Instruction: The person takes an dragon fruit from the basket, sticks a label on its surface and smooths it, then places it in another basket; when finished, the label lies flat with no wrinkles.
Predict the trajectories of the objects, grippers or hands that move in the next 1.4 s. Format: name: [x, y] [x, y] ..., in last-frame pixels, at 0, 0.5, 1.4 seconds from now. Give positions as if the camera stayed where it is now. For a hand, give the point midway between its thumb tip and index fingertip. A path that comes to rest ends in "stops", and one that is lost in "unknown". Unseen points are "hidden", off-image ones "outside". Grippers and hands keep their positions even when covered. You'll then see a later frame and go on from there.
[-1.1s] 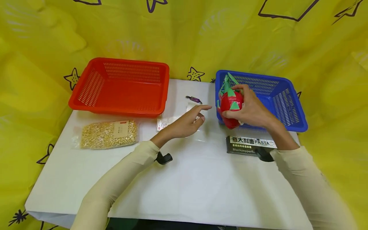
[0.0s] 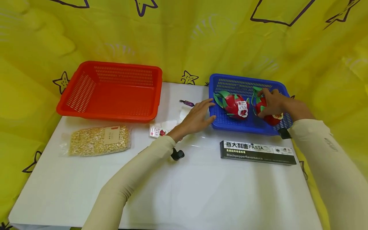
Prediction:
red dragon fruit with label: [268, 109] [264, 112] [260, 115]
right hand: [263, 105] [259, 110] [254, 112]

